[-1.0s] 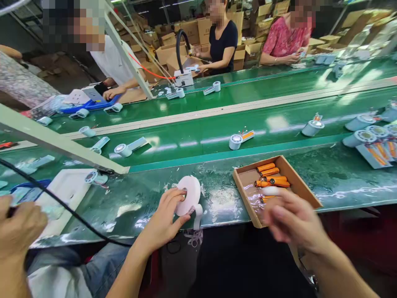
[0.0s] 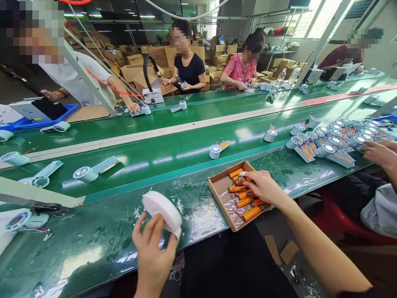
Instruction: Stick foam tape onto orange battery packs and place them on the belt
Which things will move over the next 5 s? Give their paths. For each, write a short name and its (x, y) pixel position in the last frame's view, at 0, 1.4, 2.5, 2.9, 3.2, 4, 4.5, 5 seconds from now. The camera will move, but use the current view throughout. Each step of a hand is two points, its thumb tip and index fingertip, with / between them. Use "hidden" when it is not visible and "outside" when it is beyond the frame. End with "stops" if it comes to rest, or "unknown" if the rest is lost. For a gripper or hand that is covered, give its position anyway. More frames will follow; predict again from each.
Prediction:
white foam tape roll: (163, 212) (208, 207) (225, 211) (229, 205) (242, 222) (182, 203) stops
light blue fan housing: (94, 170) (94, 170) (94, 170) (94, 170) (94, 170) (138, 159) (214, 154) (215, 154)
orange battery pack: (243, 180) (294, 184) (251, 195) (249, 187) (271, 177) (255, 157) (244, 144) (219, 157)
left hand: (170, 229)/(169, 217) (203, 221)/(209, 210) (207, 231)/(221, 220) (220, 226)/(231, 213) (241, 253)/(243, 235) (142, 161)/(137, 160) (207, 160)/(204, 159) (210, 152)/(205, 152)
right hand: (246, 182)/(241, 178) (301, 178)/(301, 176) (250, 203)/(244, 194) (247, 195)/(245, 183) (279, 179)/(274, 171) unknown

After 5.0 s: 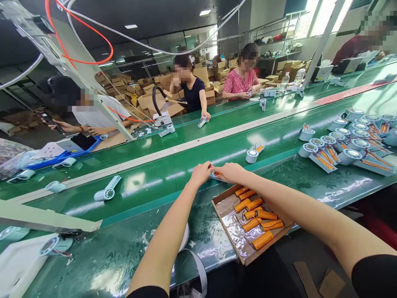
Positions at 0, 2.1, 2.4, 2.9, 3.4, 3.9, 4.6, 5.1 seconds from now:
white foam tape roll: (184, 237) hidden (207, 251) (215, 254) (216, 246) (208, 262) (166, 238) (160, 253)
light blue fan housing: (215, 175) (252, 158) stops
light blue fan housing: (109, 190) (109, 190) (109, 190) (109, 190) (109, 190) (109, 190) (109, 190) (126, 182)
orange battery pack: (221, 176) (260, 158) stops
orange battery pack: hidden hidden (246, 212) (230, 232) (247, 220) (263, 212) (331, 200) (300, 196)
right hand: (217, 177)/(214, 171) (244, 225)/(247, 222) (240, 212)/(247, 210) (243, 248)/(241, 239) (244, 224)/(248, 203) (261, 216)/(267, 196) (321, 203)/(338, 185) unknown

